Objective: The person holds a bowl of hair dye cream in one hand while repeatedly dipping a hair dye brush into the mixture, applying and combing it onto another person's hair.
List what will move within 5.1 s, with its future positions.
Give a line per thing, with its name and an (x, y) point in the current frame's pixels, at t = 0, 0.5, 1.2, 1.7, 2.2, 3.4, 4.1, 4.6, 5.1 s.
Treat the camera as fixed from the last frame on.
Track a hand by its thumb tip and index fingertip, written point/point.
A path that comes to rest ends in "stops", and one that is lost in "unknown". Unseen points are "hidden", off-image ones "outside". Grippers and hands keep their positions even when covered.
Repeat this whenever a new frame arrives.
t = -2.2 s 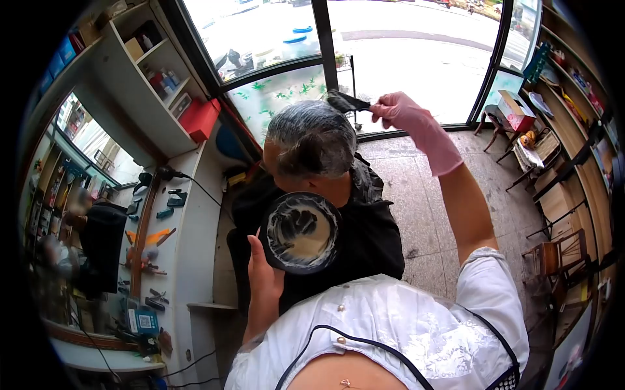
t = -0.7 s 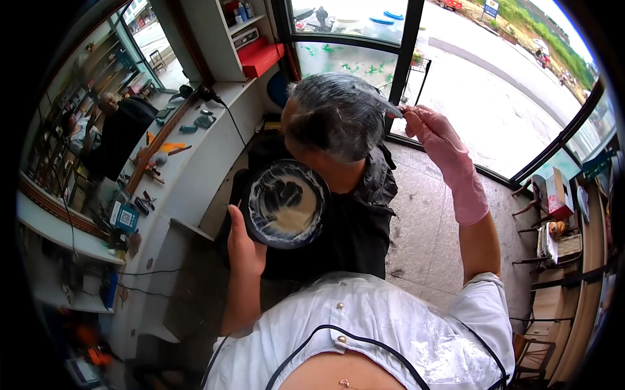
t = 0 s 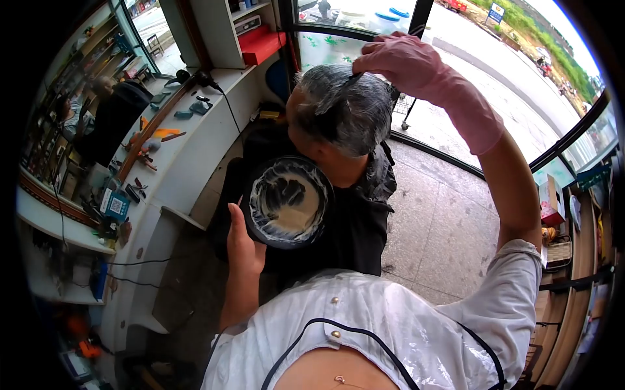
black hair dye brush: (342, 89) (374, 120) (329, 93) (322, 86) (385, 144) (353, 110) (336, 110) (342, 119) (346, 119)
right hand: (369, 65)/(355, 65) (403, 111)/(389, 108) (352, 71)/(342, 68) (345, 72)/(337, 64) (404, 129)/(404, 132) (400, 116)/(381, 106) (380, 100)/(353, 90) (377, 116)/(357, 105) (391, 123)/(384, 114)

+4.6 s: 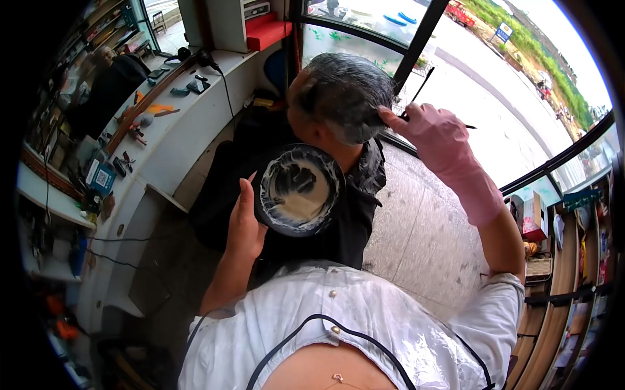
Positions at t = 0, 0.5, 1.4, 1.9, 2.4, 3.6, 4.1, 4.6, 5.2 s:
black bowl of hair dye: (299, 190) (297, 189) (299, 188) (314, 181) (312, 190) (307, 190) (303, 190) (305, 191) (299, 192)
black hair dye brush: (369, 117) (370, 117) (356, 154) (330, 171) (342, 123) (370, 105) (371, 122) (348, 110) (364, 114)
left hand: (238, 179)/(262, 171) (238, 179)/(263, 172) (247, 180)/(272, 163) (278, 183)/(288, 159) (261, 178)/(279, 169) (256, 176)/(275, 169) (252, 180)/(269, 172) (250, 179)/(269, 174) (247, 182)/(264, 176)
right hand: (404, 120)/(387, 105) (413, 128)/(407, 118) (391, 186)/(382, 175) (367, 183)/(366, 172) (373, 148)/(366, 132) (403, 134)/(383, 111) (413, 131)/(392, 119) (380, 116)/(376, 108) (401, 126)/(392, 122)

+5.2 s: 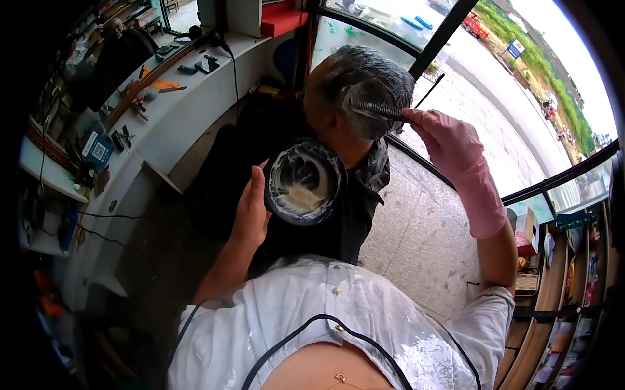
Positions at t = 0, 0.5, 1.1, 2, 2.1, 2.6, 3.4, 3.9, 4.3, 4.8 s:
black hair dye brush: (379, 110) (361, 109) (382, 124) (379, 129) (375, 124) (383, 135) (412, 124) (422, 112) (437, 87) (406, 94)
left hand: (253, 166)/(270, 162) (253, 165)/(271, 159) (249, 167)/(278, 160) (250, 164)/(272, 160) (249, 162)/(272, 157) (252, 151)/(271, 151) (256, 141)/(284, 151) (251, 147)/(280, 154) stops
right hand: (415, 127)/(406, 122) (387, 124)/(387, 119) (419, 148)/(418, 143) (400, 150)/(401, 142) (396, 146)/(398, 137) (403, 155)/(406, 147) (425, 171)/(426, 143) (455, 146)/(452, 126) (460, 110)/(456, 94) (429, 117)/(430, 108)

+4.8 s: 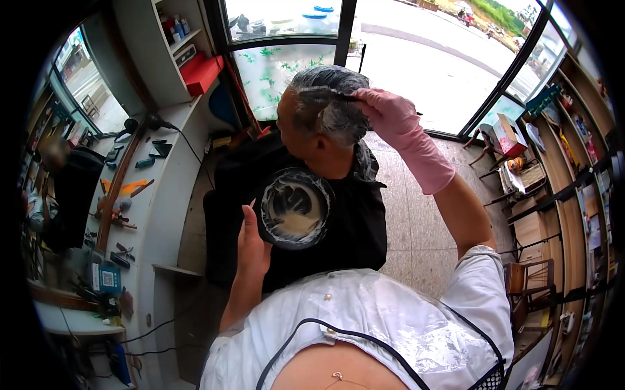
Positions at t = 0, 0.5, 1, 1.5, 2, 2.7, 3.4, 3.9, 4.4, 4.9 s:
black hair dye brush: (332, 96) (327, 101) (376, 55) (363, 81) (343, 87) (344, 69) (358, 92) (337, 97) (352, 91) (336, 82)
right hand: (360, 103)/(356, 95) (356, 110)/(348, 97) (394, 75)/(395, 65) (379, 92)/(384, 94) (359, 100)/(365, 99) (370, 78)/(373, 84) (376, 102)/(379, 105) (373, 112)/(356, 95) (365, 103)/(371, 107) (355, 91)/(365, 99)

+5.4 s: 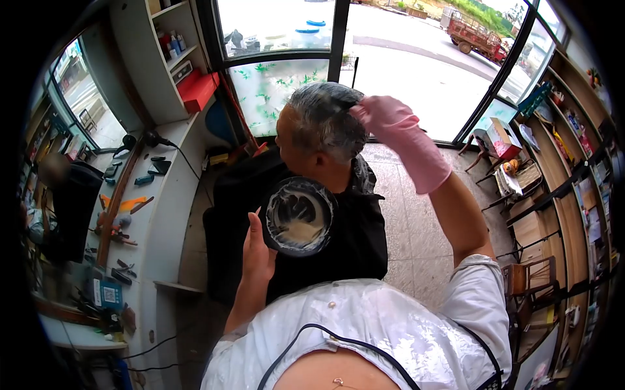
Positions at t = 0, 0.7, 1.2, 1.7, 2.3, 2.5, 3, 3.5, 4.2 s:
black hair dye brush: (343, 103) (344, 133) (357, 147) (321, 191) (327, 134) (357, 107) (331, 141) (338, 136) (317, 145)
right hand: (352, 104)/(365, 107) (354, 140)/(363, 138) (377, 166)/(381, 163) (352, 199)/(354, 198) (344, 141)/(349, 135) (373, 123)/(376, 125) (345, 149)/(347, 141) (354, 143)/(359, 136) (338, 160)/(335, 164)

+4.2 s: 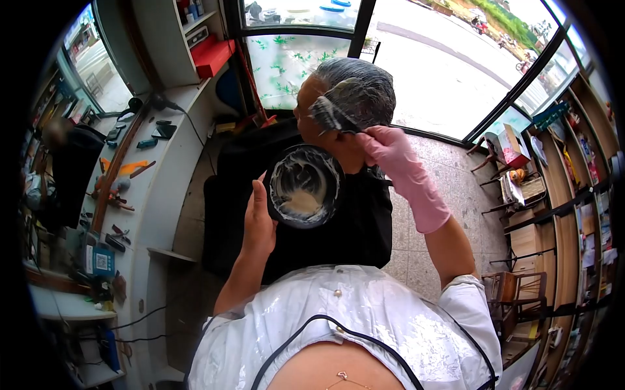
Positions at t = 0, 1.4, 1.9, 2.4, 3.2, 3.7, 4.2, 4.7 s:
black hair dye brush: (338, 118) (327, 119) (372, 88) (371, 92) (407, 90) (360, 73) (397, 88) (405, 90)
left hand: (253, 181)/(270, 174) (241, 190)/(265, 178) (243, 186)/(267, 175) (241, 185)/(262, 174) (243, 183)/(266, 172) (247, 184)/(268, 175) (245, 184)/(264, 177) (252, 188)/(271, 180)
right hand: (358, 136)/(354, 141) (337, 130)/(333, 139) (389, 107)/(375, 113) (379, 107)/(385, 108) (409, 112)/(412, 112) (377, 89)/(381, 98) (407, 106)/(407, 116) (414, 115)/(411, 109)

